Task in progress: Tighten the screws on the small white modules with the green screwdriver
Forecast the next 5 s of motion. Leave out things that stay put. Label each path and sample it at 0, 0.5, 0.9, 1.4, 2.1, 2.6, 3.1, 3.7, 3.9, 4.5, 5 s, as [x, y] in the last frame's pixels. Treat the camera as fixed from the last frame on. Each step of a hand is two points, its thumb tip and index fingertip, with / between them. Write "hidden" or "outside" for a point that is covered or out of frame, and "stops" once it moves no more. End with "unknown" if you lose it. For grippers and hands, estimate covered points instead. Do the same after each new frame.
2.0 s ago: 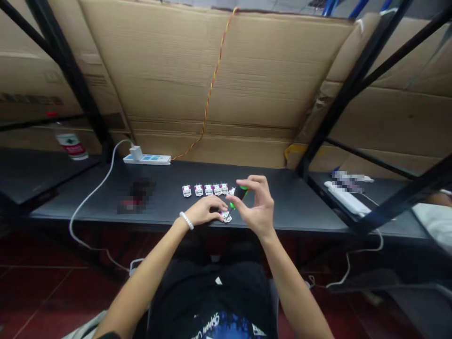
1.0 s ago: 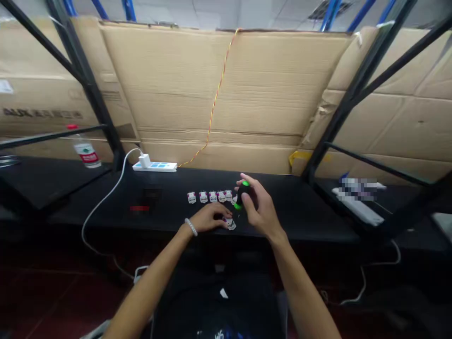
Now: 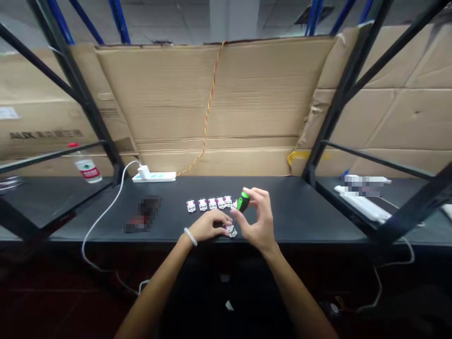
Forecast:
right hand: [236, 209]/[243, 192] [239, 210]/[246, 193] [242, 206]/[250, 188] [245, 205]/[250, 190] [248, 206]/[249, 186] [244, 208]/[248, 190] [245, 208]/[246, 188] [245, 209]/[247, 190] [251, 206]/[252, 183] [243, 209]/[249, 187] [253, 204]/[257, 181]

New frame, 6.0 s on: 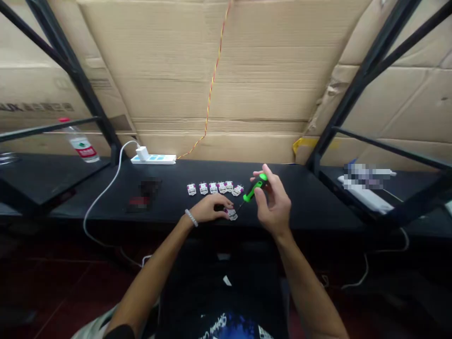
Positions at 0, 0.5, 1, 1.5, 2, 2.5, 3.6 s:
green and black screwdriver: [252, 191] [251, 191] [249, 193] [247, 195] [248, 190] [250, 189] [263, 183]
left hand: [232, 220]/[232, 211] [232, 219]/[232, 211] [232, 219]/[232, 211] [232, 219]/[232, 211] [232, 219]/[232, 211] [232, 219]/[232, 211] [239, 224]/[244, 213]
right hand: [257, 190]/[263, 165] [256, 190]/[262, 165] [250, 192]/[256, 169] [246, 193]/[251, 176] [253, 190]/[256, 168] [255, 189]/[260, 166] [261, 179]/[271, 169]

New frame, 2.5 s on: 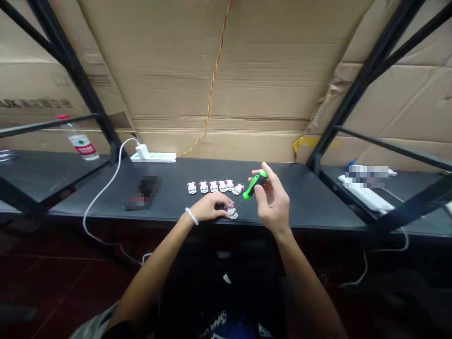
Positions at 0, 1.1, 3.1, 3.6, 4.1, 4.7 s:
green and black screwdriver: [251, 187] [264, 182] hidden hidden [398, 297] [262, 186]
small white and purple module: [232, 213] [233, 212] hidden [256, 192] stops
small white and purple module: [238, 188] [238, 188] hidden [242, 188] [241, 205] [234, 209]
left hand: [232, 218]/[233, 210] [239, 223]/[245, 212] [262, 205]/[262, 199] [238, 192]/[245, 187] [239, 209]/[243, 202] [234, 216]/[240, 205]
right hand: [256, 187]/[261, 164] [262, 177]/[272, 167] unknown

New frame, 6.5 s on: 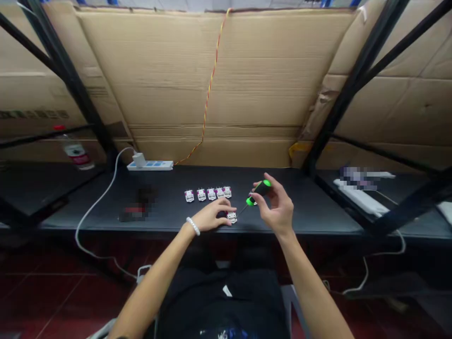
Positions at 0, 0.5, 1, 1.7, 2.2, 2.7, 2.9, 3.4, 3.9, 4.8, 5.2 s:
green and black screwdriver: [256, 196] [249, 194] [244, 192] stops
right hand: [252, 195]/[263, 175] [249, 193]/[255, 173] [245, 184]/[244, 170] [243, 186]/[245, 169] [247, 182]/[243, 167] [243, 184]/[240, 170] [245, 183]/[242, 169] [247, 184]/[243, 171] stops

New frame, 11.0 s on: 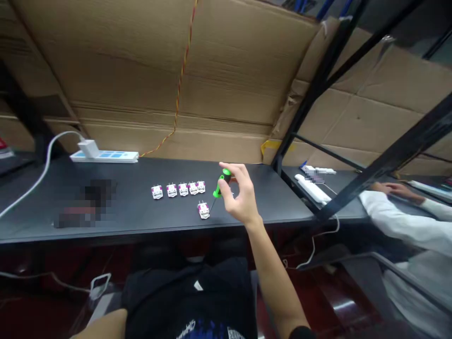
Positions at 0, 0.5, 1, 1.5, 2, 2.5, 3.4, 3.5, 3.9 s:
green and black screwdriver: [220, 186] [220, 187] [222, 186] [223, 187] [228, 185] [238, 186] [251, 182] stops
right hand: [221, 181]/[218, 166] [222, 182]/[218, 167] [226, 182]/[225, 164] [220, 182]/[224, 166] [231, 180]/[234, 164] [240, 182]/[245, 167] [253, 179]/[259, 164] stops

